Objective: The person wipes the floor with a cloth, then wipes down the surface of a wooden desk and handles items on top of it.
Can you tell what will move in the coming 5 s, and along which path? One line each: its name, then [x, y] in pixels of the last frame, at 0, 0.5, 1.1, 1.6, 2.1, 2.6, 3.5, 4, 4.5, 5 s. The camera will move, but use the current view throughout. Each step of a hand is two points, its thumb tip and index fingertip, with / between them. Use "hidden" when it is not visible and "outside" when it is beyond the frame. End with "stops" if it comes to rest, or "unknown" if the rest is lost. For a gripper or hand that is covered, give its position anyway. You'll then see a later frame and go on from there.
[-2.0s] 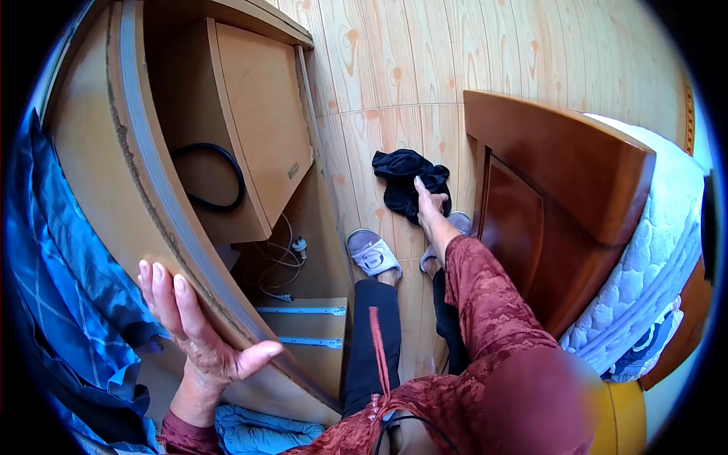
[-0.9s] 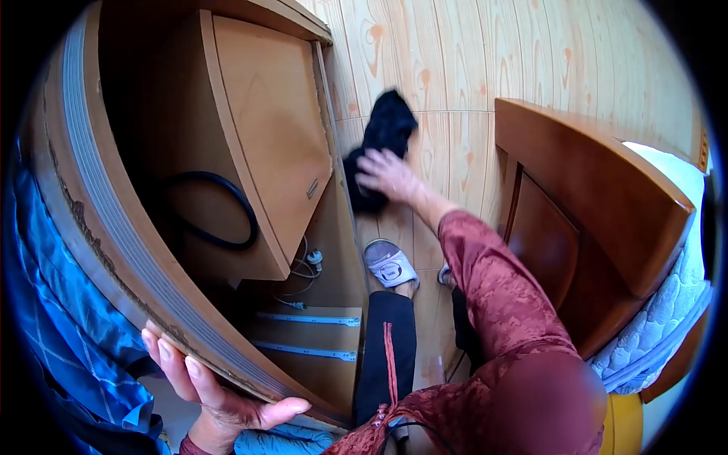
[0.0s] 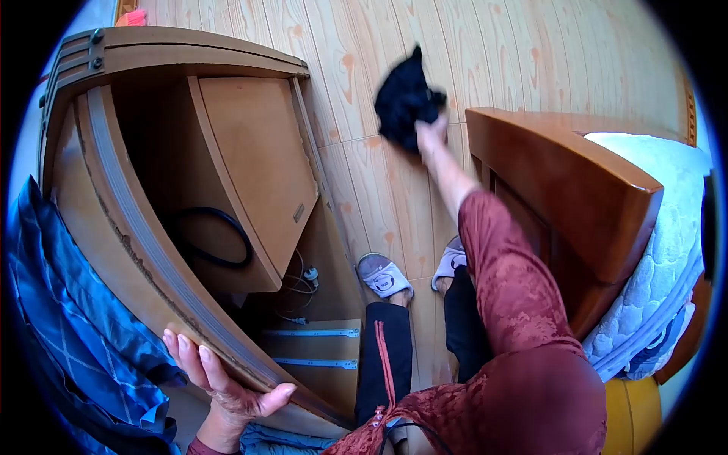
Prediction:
black cloth: [406, 102] [428, 144] [432, 46] [519, 42] [574, 43] [560, 17] outside outside outside [541, 59]
right hand: [416, 120]/[435, 113] [451, 193]/[453, 177] [491, 40]/[498, 26] [627, 15]/[617, 1] unknown

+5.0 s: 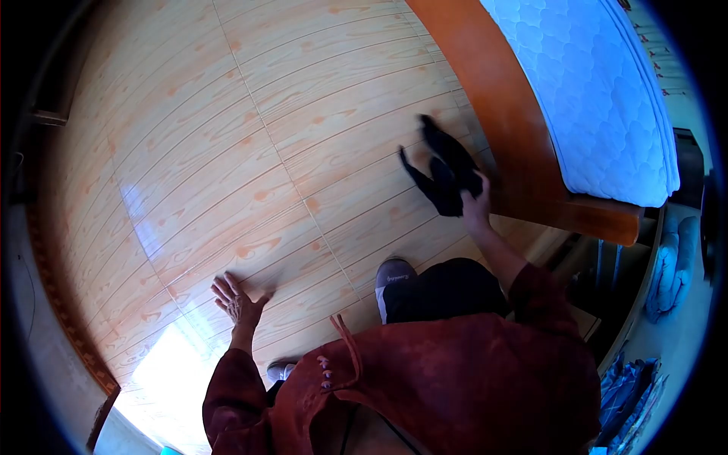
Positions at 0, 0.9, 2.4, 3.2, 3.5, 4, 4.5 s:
black cloth: [447, 173] [341, 77] [276, 12] [301, 98] [459, 102] [235, 142] [218, 201]
left hand: [269, 297]/[224, 274] [278, 240]/[222, 218] [279, 239]/[222, 219] [277, 236]/[222, 219] [276, 237]/[221, 219] [274, 240]/[222, 221] [271, 308]/[232, 292]
right hand: [461, 191]/[473, 174] [304, 93]/[313, 70] [269, 33]/[277, 21] [340, 74]/[329, 77] [459, 119]/[473, 109] [266, 172]/[248, 152] [240, 154]/[230, 150]

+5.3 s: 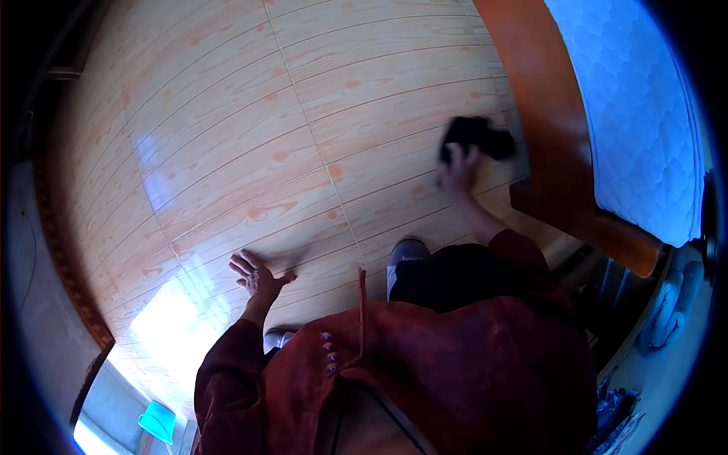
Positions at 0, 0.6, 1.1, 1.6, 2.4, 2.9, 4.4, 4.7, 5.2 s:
black cloth: [473, 141] [344, 186] [455, 118] [302, 176] [489, 82] [180, 120] [212, 241] [232, 237] [322, 172]
left hand: [292, 279]/[241, 254] [291, 280]/[241, 253] [292, 279]/[240, 252] [293, 281]/[240, 253] [293, 221]/[234, 189] [289, 219]/[232, 189] [217, 269]/[238, 251] [210, 228]/[220, 215] [327, 202]/[330, 181]
right hand: [444, 164]/[452, 145] [376, 156]/[359, 139] [442, 135]/[460, 110] [313, 171]/[294, 161] [484, 64]/[500, 65] [200, 146]/[183, 139] [227, 253]/[215, 236] [216, 232]/[212, 216] [362, 121]/[348, 88]

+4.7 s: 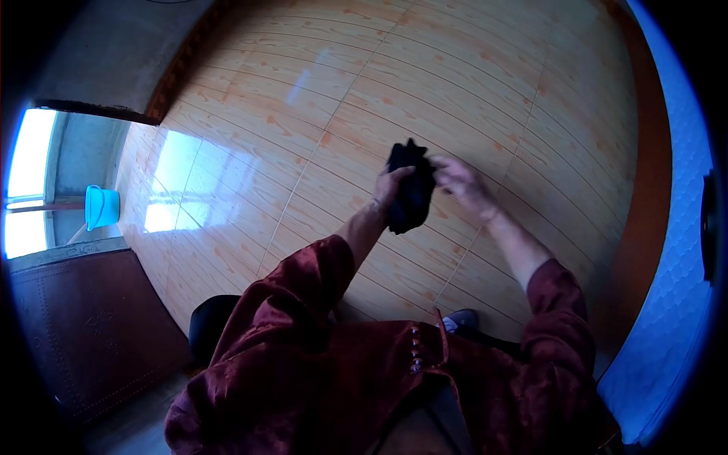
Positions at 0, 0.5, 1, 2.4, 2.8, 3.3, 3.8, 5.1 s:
black cloth: [411, 187] [484, 219] [298, 131] [519, 148] [594, 204] [581, 112] [483, 18] [609, 107]
left hand: [411, 164]/[416, 166] [469, 239]/[482, 229] [305, 148]/[298, 136] [526, 140]/[530, 133] [586, 216]/[594, 214] [572, 113]/[572, 108] [486, 27]/[484, 25] [543, 51]/[529, 38]
right hand: [438, 174]/[431, 162] [524, 217]/[537, 191] [515, 210]/[537, 191] [608, 172]/[621, 160] unknown

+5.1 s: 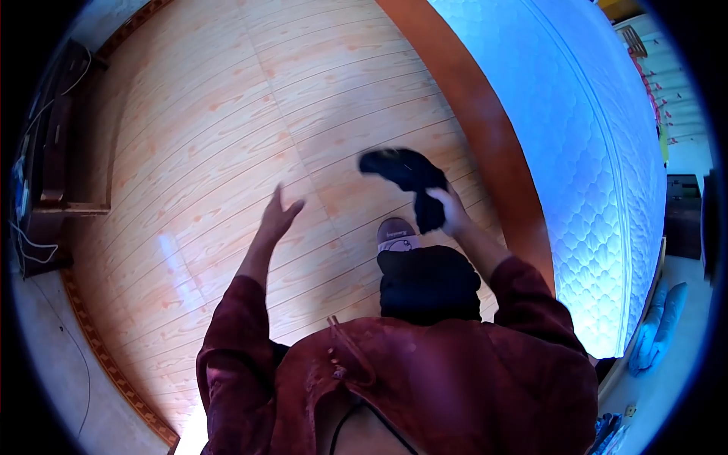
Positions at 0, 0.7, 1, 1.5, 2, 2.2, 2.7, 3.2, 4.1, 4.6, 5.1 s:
black cloth: [412, 180] [450, 132] [270, 114] [358, 122] [452, 134] [406, 66] [185, 190] [259, 99] [192, 223] [269, 153] [340, 150]
left hand: [303, 203]/[277, 184] [287, 260]/[243, 235] [288, 260]/[242, 237] [287, 259]/[241, 235] [286, 257]/[241, 235] [287, 256]/[242, 236] [285, 254]/[241, 237] [282, 255]/[240, 237] [279, 252]/[243, 241] [283, 259]/[240, 239] [279, 248]/[242, 240]
right hand: [429, 193]/[422, 177] [447, 122]/[455, 126] [286, 137]/[280, 120] [379, 130]/[377, 119] [457, 119]/[465, 121] [392, 60]/[401, 60] [205, 202]/[192, 198] [271, 82]/[265, 83] [214, 232]/[202, 227] [293, 136]/[277, 131] [352, 187]/[344, 165]

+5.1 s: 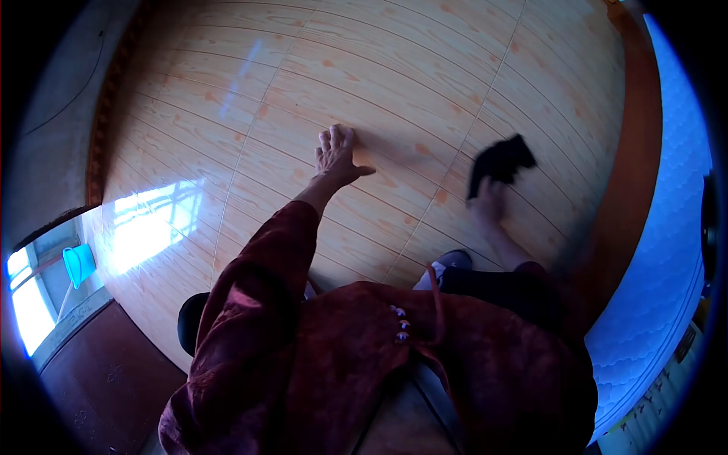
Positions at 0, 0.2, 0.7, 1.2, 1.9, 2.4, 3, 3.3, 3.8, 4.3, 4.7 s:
black cloth: [498, 166] [407, 172] [379, 159] [211, 193] [421, 150] [196, 173] [416, 177] [387, 172] [237, 144] [522, 208] hidden
left hand: [369, 173]/[347, 128] [396, 183]/[363, 150] [381, 182]/[387, 156] [205, 185]/[194, 182] [427, 170]/[443, 156] [198, 168]/[193, 161] [423, 199]/[428, 191] [385, 186]/[397, 171] [250, 137]/[244, 124] [489, 192]/[488, 152] [422, 158]/[415, 102]
right hand: [473, 200]/[487, 178] [414, 215]/[417, 178] [464, 204]/[465, 194] [469, 219]/[469, 209] [472, 217]/[471, 211] [471, 218]/[472, 212] [472, 216]/[472, 213] [472, 218]/[472, 215] [467, 207]/[468, 205] [519, 215]/[526, 199] [517, 297]/[519, 302]

